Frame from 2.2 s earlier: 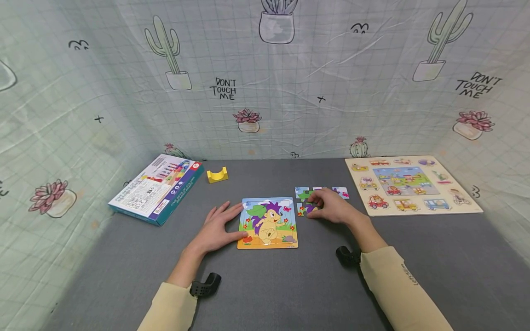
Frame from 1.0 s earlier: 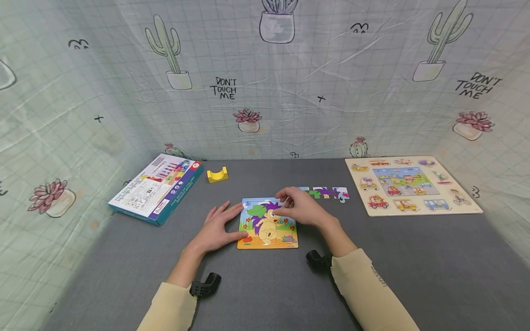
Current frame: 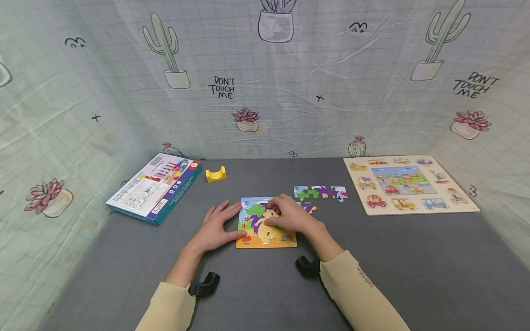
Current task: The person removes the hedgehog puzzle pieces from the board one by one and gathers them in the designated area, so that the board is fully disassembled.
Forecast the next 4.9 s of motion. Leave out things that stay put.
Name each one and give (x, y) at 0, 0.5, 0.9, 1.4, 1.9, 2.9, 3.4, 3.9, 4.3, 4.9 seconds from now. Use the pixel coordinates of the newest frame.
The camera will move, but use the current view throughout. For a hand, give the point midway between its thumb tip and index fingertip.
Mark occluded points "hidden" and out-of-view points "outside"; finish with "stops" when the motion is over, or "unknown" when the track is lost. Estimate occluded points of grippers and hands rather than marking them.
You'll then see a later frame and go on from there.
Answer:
hedgehog body center puzzle piece: (267, 221) (267, 221) (266, 220) (267, 218) (268, 218) (286, 207) (308, 207) (322, 211) stops
right hand: (264, 217) (263, 217) (263, 217) (263, 213) (261, 211) (284, 196) (305, 194) (318, 199) stops

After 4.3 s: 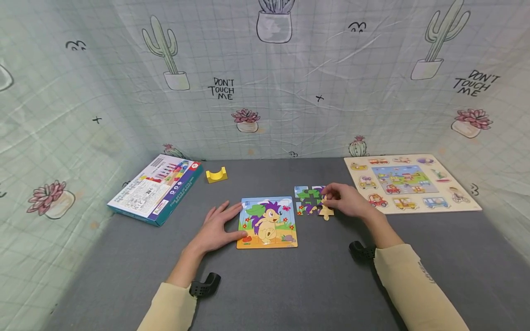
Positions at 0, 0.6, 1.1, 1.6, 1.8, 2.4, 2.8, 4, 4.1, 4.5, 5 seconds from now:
right hand: (322, 200) (322, 201) (321, 207) (321, 206) (320, 202) (291, 204) (277, 212) (277, 220) stops

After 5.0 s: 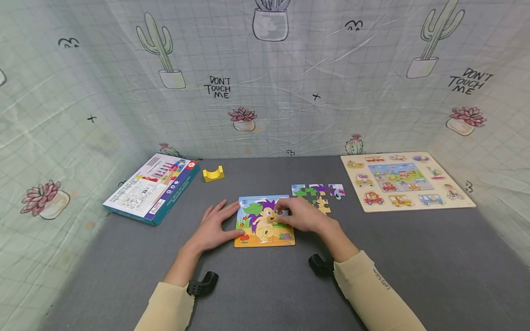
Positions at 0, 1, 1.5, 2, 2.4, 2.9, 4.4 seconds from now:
hedgehog snout and flower edge puzzle piece: (280, 216) (294, 204) (311, 197) (330, 199) (339, 203) stops
right hand: (273, 218) (291, 202) (309, 193) (328, 196) (337, 200) stops

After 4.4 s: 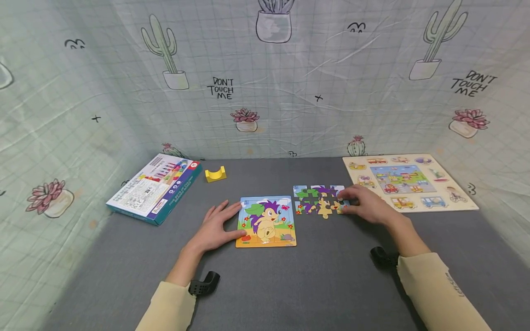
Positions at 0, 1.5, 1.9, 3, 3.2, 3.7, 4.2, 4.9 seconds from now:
red apple corner puzzle piece: (247, 234) (247, 234) (247, 234) (247, 234) (247, 234) (246, 234) (247, 234) (253, 226)
left hand: (242, 219) (239, 229) stops
right hand: (337, 204) (264, 215) (252, 221) (245, 232) (245, 233) (245, 229) (244, 225) (252, 214)

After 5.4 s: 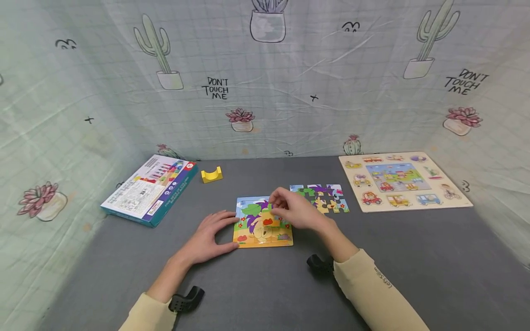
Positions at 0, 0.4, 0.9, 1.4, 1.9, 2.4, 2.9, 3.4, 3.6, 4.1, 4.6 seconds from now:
red apple corner puzzle piece: (271, 219) (293, 220) (302, 224) (302, 226) stops
right hand: (269, 209) (291, 211) (301, 215) (301, 217) (300, 217) (301, 221) (300, 219) (289, 216) (282, 217) (267, 223) (264, 229)

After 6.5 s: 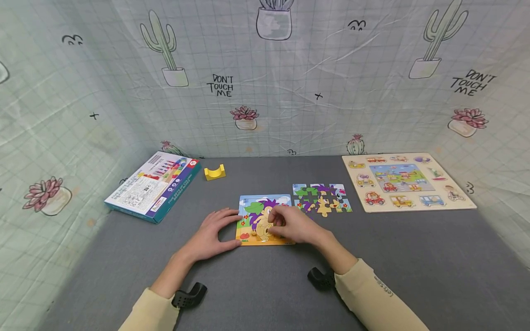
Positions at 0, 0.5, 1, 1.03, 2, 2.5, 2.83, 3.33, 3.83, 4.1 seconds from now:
hedgehog belly and feet edge puzzle piece: (265, 233) (264, 231) (274, 221) (275, 221) (316, 222) (327, 225) stops
right hand: (268, 229) (267, 227) (277, 216) (278, 216) (319, 216) (329, 219) (329, 220) (328, 225) stops

